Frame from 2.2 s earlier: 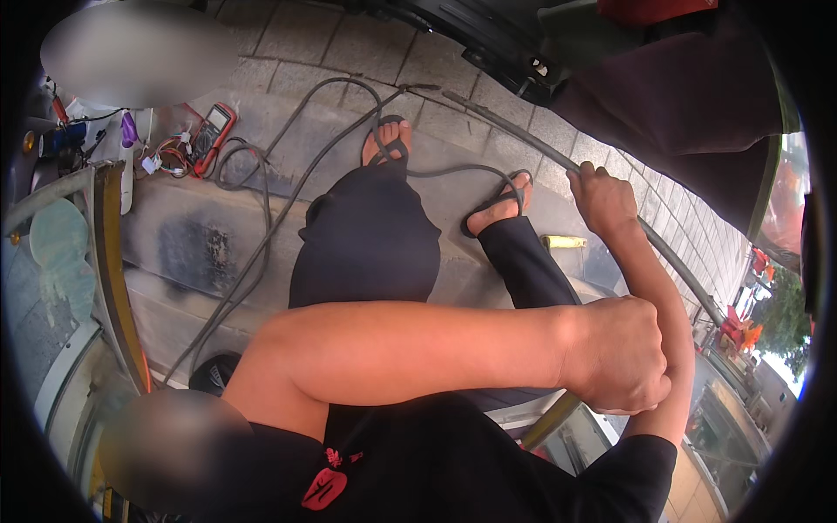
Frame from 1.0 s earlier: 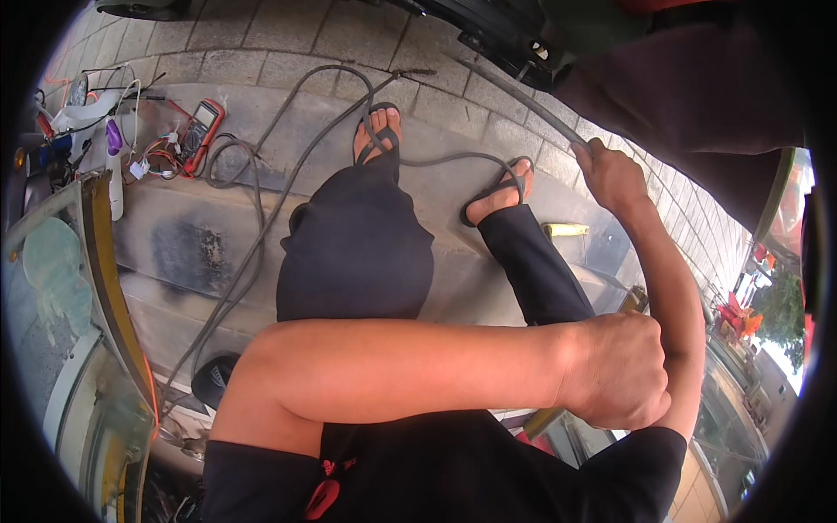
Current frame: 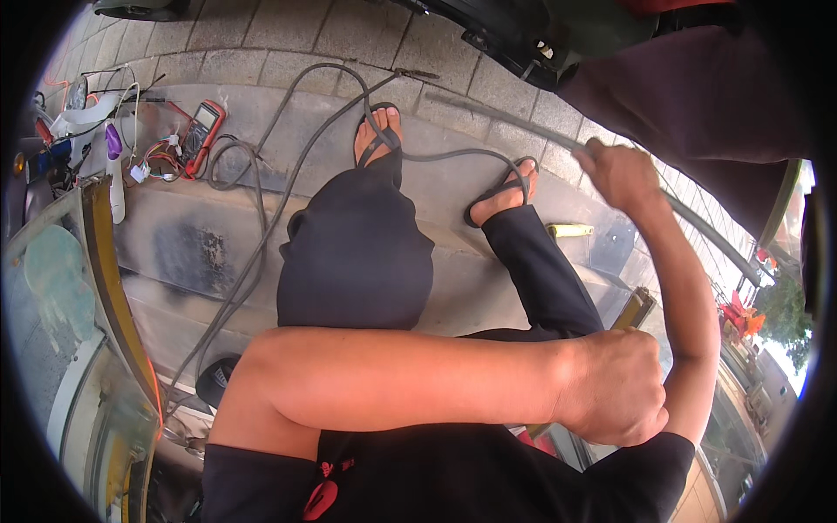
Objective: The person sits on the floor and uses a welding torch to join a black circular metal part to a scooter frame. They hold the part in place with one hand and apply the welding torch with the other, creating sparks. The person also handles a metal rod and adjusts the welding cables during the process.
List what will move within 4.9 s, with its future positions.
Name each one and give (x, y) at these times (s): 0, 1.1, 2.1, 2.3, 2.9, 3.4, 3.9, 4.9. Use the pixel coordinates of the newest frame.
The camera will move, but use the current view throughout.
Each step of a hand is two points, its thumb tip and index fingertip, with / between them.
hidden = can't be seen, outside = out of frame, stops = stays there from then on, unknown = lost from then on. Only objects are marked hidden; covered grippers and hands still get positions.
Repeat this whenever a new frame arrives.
long metal rod: (595, 156) (609, 157) (611, 146) (627, 140) (614, 141) (618, 145) (608, 157) (478, 180)
left hand: (624, 403)/(618, 395) (631, 407)/(625, 398) (628, 403)/(621, 394) (622, 403)/(615, 395) (627, 403)/(620, 394) (619, 405)/(616, 392) (623, 405)/(616, 392) (585, 355)/(571, 337)
right hand: (585, 147)/(603, 153) (596, 149)/(614, 153) (593, 144)/(610, 152) (609, 134)/(623, 146) (596, 138)/(612, 148) (599, 138)/(614, 150) (592, 141)/(608, 155) (476, 172)/(471, 179)

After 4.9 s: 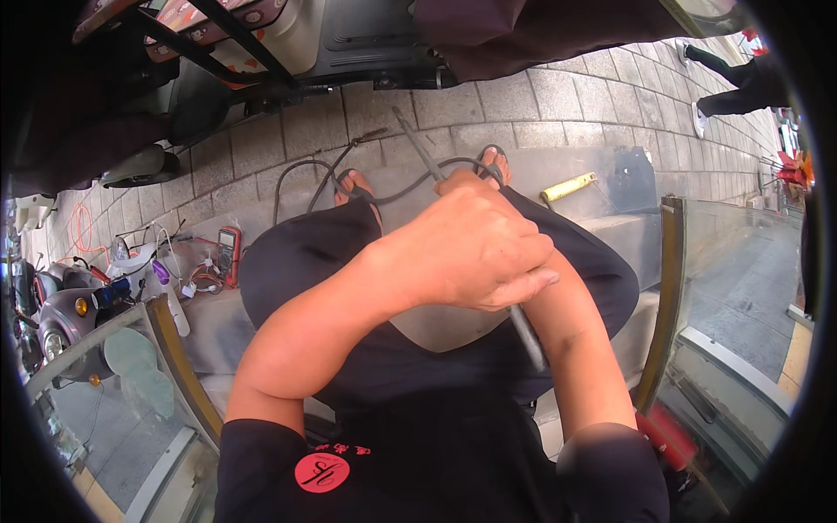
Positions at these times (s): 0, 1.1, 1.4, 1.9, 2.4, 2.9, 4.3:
long metal rod: (449, 191) (407, 179) (403, 164) (396, 150) (398, 160) (429, 246) (428, 244)
left hand: (547, 276)/(511, 263) (465, 227)/(453, 215) (415, 193)/(423, 209) (399, 183)/(417, 190) (402, 193)/(414, 197) (454, 315)/(471, 330) (193, 180)/(212, 177)
right hand: (440, 186)/(444, 194) (413, 198)/(419, 197) (402, 165)/(395, 170) (390, 151)/(385, 159) (385, 157)/(378, 166) (402, 195)/(396, 212) (422, 213)/(415, 223)

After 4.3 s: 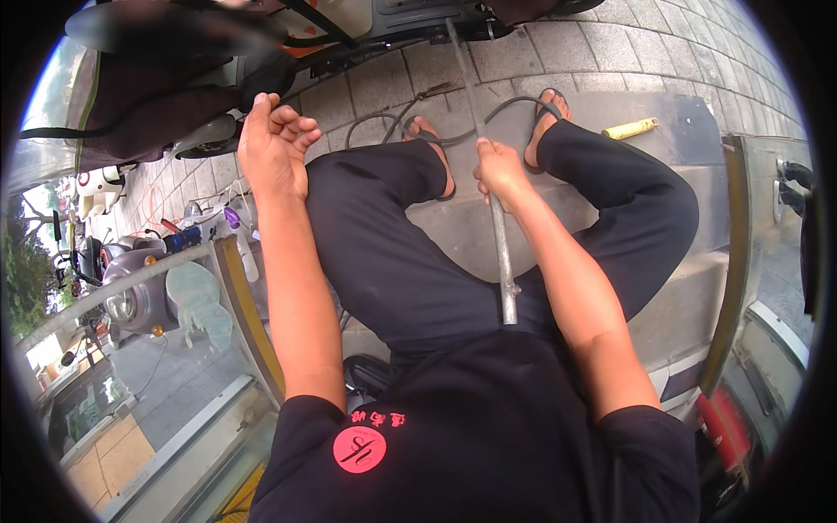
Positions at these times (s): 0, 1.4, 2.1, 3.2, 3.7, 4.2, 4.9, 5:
long metal rod: (489, 170) (495, 162) (580, 113) (580, 9) (583, 16) (594, 20) (588, 31) (587, 17)
left hand: (260, 98)/(278, 98) (259, 98)/(279, 99) (263, 94)/(283, 91) (251, 112)/(278, 95) (249, 110)/(278, 90) (245, 115)/(273, 93) stops
right hand: (481, 138)/(476, 151) (487, 134)/(482, 144) (572, 116)/(585, 115) (562, 18)/(581, 12) (563, 18)/(583, 9) (571, 21)/(592, 17) (567, 30)/(589, 26) (568, 29)/(591, 24)

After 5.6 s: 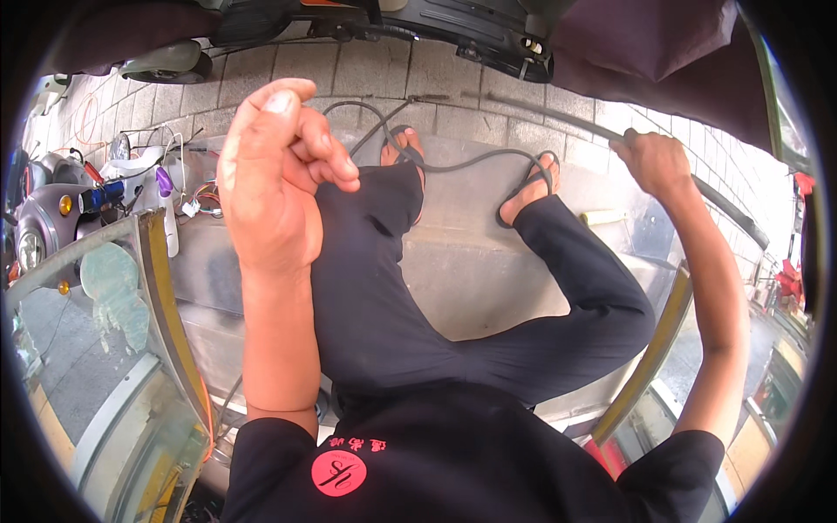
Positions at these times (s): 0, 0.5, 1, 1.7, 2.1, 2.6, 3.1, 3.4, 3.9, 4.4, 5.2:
long metal rod: (632, 144) (643, 121) (645, 123) (649, 127) (635, 138) (691, 286) (601, 347) (615, 315) (527, 330) stops
welding ground cable with metal hook end: (421, 98) (421, 98) (421, 98) (421, 98) (421, 98) (421, 98) (421, 98) (421, 98) (415, 98) (418, 66) (460, 81)
left hand: (265, 100)/(316, 81) (270, 104)/(310, 92) (269, 104)/(309, 91) (282, 100)/(317, 89) (338, 112)/(353, 106) (333, 81)/(348, 78) (337, 64)/(345, 63) (297, 96)/(298, 97) (400, 117)/(395, 107) (405, 82)/(409, 94) (441, 98)/(440, 104)
right hand: (622, 136)/(641, 139) (623, 116)/(642, 124) (620, 121)/(639, 131) (626, 127)/(645, 134) (621, 133)/(642, 142) (667, 260)/(675, 272) (611, 322)/(604, 329) (612, 308)/(609, 309) (608, 291)/(607, 293) (598, 279)/(597, 280) (591, 276)/(587, 280)

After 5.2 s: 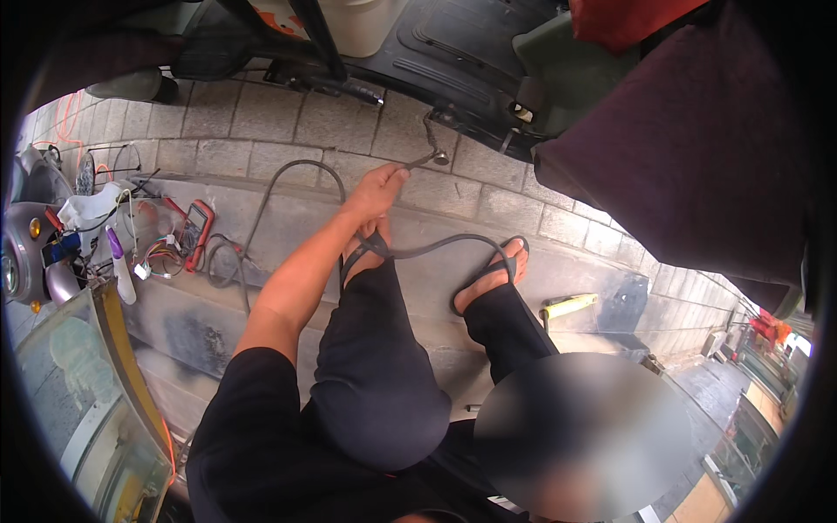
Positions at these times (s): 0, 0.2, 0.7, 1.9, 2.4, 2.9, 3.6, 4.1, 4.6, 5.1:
welding ground cable with metal hook end: (429, 157) (416, 161) (405, 148) hidden (413, 152) stops
yellow welding torch (electrode holder) with cable: (570, 306) (570, 306) (570, 306) (637, 292) (568, 305) (514, 285) (487, 241) (470, 228) (466, 217) (470, 213)
black welding face shield: (240, 438) (240, 438) (240, 438) (240, 438) (234, 445) (81, 398) (349, 331) (326, 268) (317, 245) (314, 223)
left hand: (405, 173)/(404, 176) (395, 175)/(391, 172) (370, 171)/(364, 156) (235, 465)/(233, 471) (216, 458)/(211, 446) (115, 425)/(98, 393) (261, 329)/(274, 310) (228, 256)/(225, 229) (222, 233)/(225, 193) (217, 217)/(222, 173)
right hand: (544, 368)/(540, 368) (545, 364)/(540, 365) (560, 325)/(558, 330) (620, 304)/(616, 311) (588, 333)/(600, 312) (541, 303)/(565, 283) (504, 264)/(529, 250) (488, 250)/(513, 238) (483, 240)/(506, 230) (480, 230)/(503, 222)

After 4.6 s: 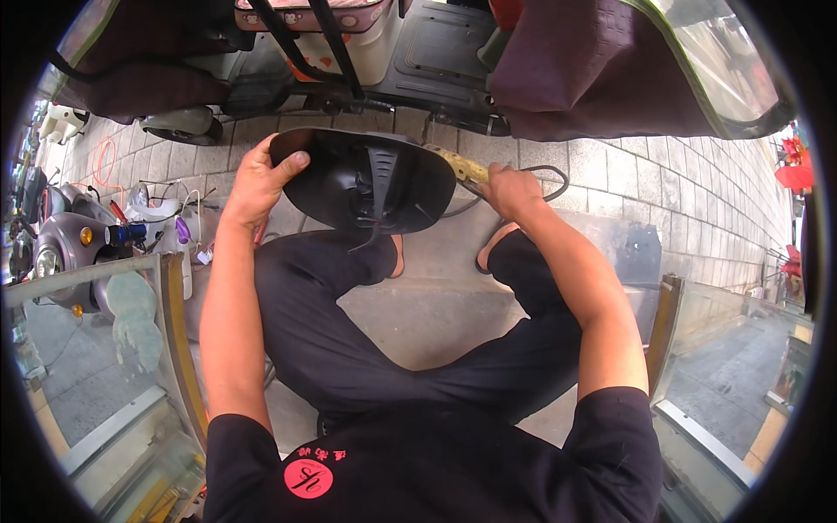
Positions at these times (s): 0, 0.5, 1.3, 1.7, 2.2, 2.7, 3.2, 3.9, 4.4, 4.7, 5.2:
yellow welding torch (electrode holder) with cable: (466, 169) (468, 165) (464, 165) (463, 166) (460, 160) (464, 160) (503, 162) (466, 164) (480, 164) (474, 165) (465, 167)
black welding face shield: (364, 180) (361, 166) (400, 155) (373, 181) (384, 189) (389, 183) (398, 174) (398, 180) (398, 185) (402, 177) (397, 193)
left hand: (306, 157)/(306, 140) (304, 145)/(305, 128) (333, 137)/(334, 117) (317, 155)/(316, 138) (334, 164)/(334, 153) (339, 159)/(339, 148) (343, 151)/(346, 138) unknown
right hand: (483, 186)/(500, 178) (479, 178)/(496, 173) (486, 177)/(497, 166) (473, 180)/(490, 171) (479, 178)/(495, 171) (482, 178)/(498, 171) (497, 184)/(501, 176) (482, 181)/(499, 172) (486, 181)/(502, 171) (503, 183)/(503, 170) (478, 183)/(493, 171)

